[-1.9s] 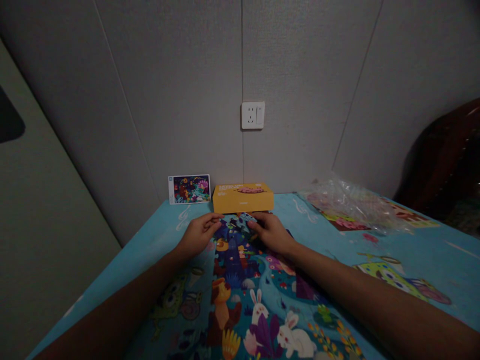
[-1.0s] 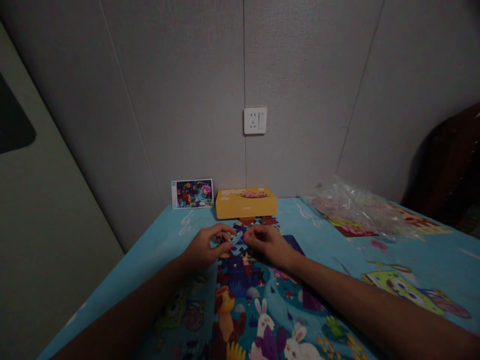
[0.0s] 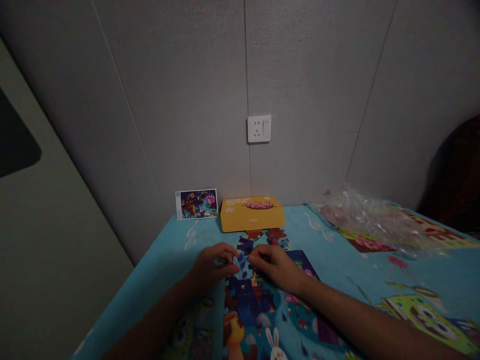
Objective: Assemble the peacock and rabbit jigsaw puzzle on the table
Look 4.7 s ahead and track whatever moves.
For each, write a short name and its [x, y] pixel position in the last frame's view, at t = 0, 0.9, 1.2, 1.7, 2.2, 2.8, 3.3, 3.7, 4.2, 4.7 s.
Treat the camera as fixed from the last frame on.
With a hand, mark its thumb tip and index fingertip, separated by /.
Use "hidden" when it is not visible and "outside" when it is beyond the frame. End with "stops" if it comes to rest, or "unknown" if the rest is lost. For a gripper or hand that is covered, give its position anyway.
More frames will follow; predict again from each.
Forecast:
teal leaf-pattern puzzle piece: [242, 266] [220, 254] [219, 285] [208, 350] [206, 358] outside outside outside outside outside
left hand: [239, 273]/[237, 259] [218, 248]/[214, 245] [219, 284]/[213, 278] [209, 350]/[210, 326] outside/[216, 336] outside/[169, 359] outside/[196, 357] outside outside outside
right hand: [247, 259]/[253, 269] [247, 275]/[251, 281] [247, 276]/[251, 282] [246, 276]/[252, 283] [246, 275]/[252, 282] [246, 274]/[251, 281] [246, 274]/[251, 281] [242, 282]/[247, 279] outside/[232, 276] outside/[231, 279]

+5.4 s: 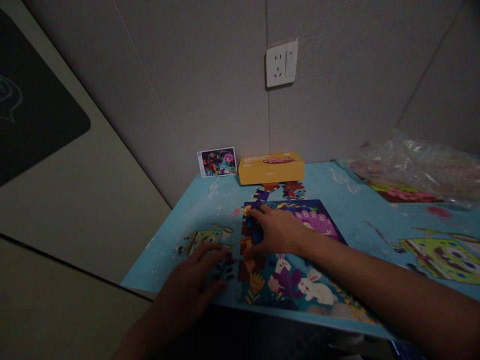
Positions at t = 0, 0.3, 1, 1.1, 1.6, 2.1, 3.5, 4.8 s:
teal leaf-pattern puzzle piece: [223, 270] [219, 272] [219, 273] [220, 273] [221, 276] [221, 276] [204, 278] hidden
left hand: [217, 277]/[229, 255] [216, 287]/[226, 257] [218, 297]/[236, 292] [220, 297]/[237, 295] [188, 242]/[196, 233] [195, 263]/[213, 252] [204, 292]/[213, 268] [241, 200]/[243, 200]
right hand: [246, 259]/[247, 214] [246, 258]/[247, 214] [245, 257]/[247, 213] [246, 257]/[247, 214] [245, 247]/[248, 215] [243, 242]/[248, 214] [245, 241]/[249, 214] [288, 191]/[305, 190]

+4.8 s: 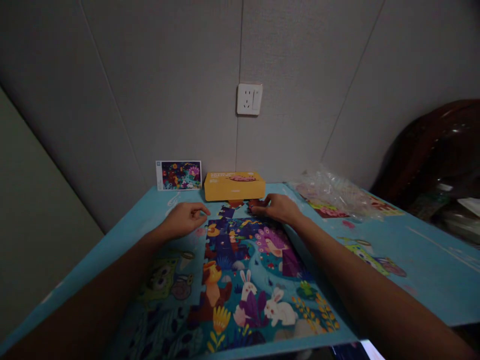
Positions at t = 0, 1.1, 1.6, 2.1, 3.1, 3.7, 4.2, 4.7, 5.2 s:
reddish-brown puzzle piece: [254, 207] [254, 207] [254, 207] [250, 205] [242, 204] [229, 228] [228, 225] [229, 219] [227, 217]
left hand: [206, 218]/[207, 218] [209, 238]/[204, 232] [219, 236]/[211, 233] [219, 213]/[217, 204] [211, 208]/[209, 199] [224, 234]/[232, 216] [222, 223]/[228, 212] [220, 216]/[223, 215] [223, 225]/[228, 206]
right hand: [252, 208]/[265, 207] [278, 217]/[280, 212] [273, 207]/[279, 205] [248, 207]/[257, 204] [249, 207]/[245, 198] [233, 226]/[234, 226] [234, 220]/[240, 227] [232, 227]/[242, 232] [231, 223]/[233, 233]

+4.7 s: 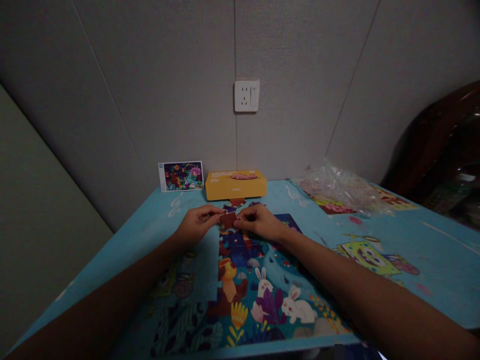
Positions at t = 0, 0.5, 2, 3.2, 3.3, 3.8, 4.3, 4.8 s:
reddish-brown puzzle piece: [229, 219] [227, 217] [213, 215] [213, 215] [213, 215] [213, 215] hidden hidden
red and blue puzzle piece: hidden hidden [255, 206] [222, 201] [216, 195] [209, 207] stops
red patterned puzzle piece: hidden hidden hidden [253, 206] [253, 206] [253, 206] [240, 202] [248, 204]
left hand: [220, 216]/[223, 215] [223, 225]/[228, 206] [209, 218]/[213, 205] [211, 218]/[220, 201] [205, 214]/[213, 196] [193, 220]/[211, 208] [202, 232]/[232, 211] [194, 222]/[215, 209]
right hand: [231, 227]/[242, 232] [231, 223]/[233, 233] [256, 207]/[262, 207] [255, 195]/[255, 200] [259, 199]/[259, 199] [254, 208]/[259, 204] [245, 201]/[248, 204] [246, 211]/[245, 202]

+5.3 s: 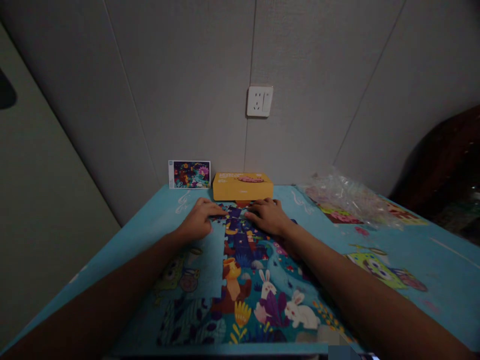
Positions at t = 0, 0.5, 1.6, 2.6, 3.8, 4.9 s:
reddish-brown puzzle piece: [242, 203] [242, 203] [242, 207] [245, 207] [237, 214] [234, 226]
left hand: [205, 225]/[229, 213] [206, 228]/[231, 214] [208, 228]/[237, 222] [211, 225]/[232, 221] [229, 219]/[233, 207] [227, 229]/[234, 216]
right hand: [245, 214]/[248, 212] [246, 214]/[246, 209] [245, 215]/[243, 209] [250, 215]/[245, 201] [235, 224]/[242, 230] [244, 210]/[248, 230]

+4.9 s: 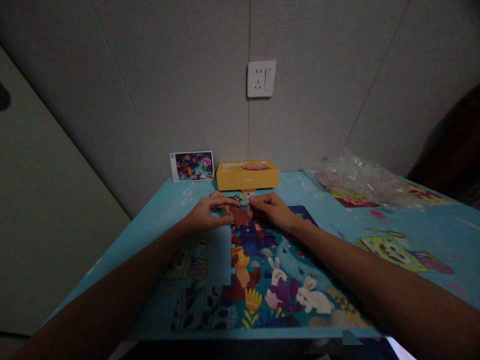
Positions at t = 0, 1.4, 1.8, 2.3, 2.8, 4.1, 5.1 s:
reddish-brown puzzle piece: [240, 215] [237, 214] [237, 215] [236, 213] [237, 214] [221, 248] [219, 235]
left hand: [233, 218]/[240, 205] [237, 229]/[232, 207] [237, 230]/[231, 208] [239, 229]/[229, 208] [239, 222]/[239, 207] [226, 240]/[222, 240] [217, 249]/[221, 234]
right hand: [250, 198]/[255, 219] [243, 213]/[240, 212] [245, 214]/[240, 212] [243, 215]/[240, 212] [246, 203]/[243, 208] [245, 206]/[252, 219] [245, 208]/[253, 219]

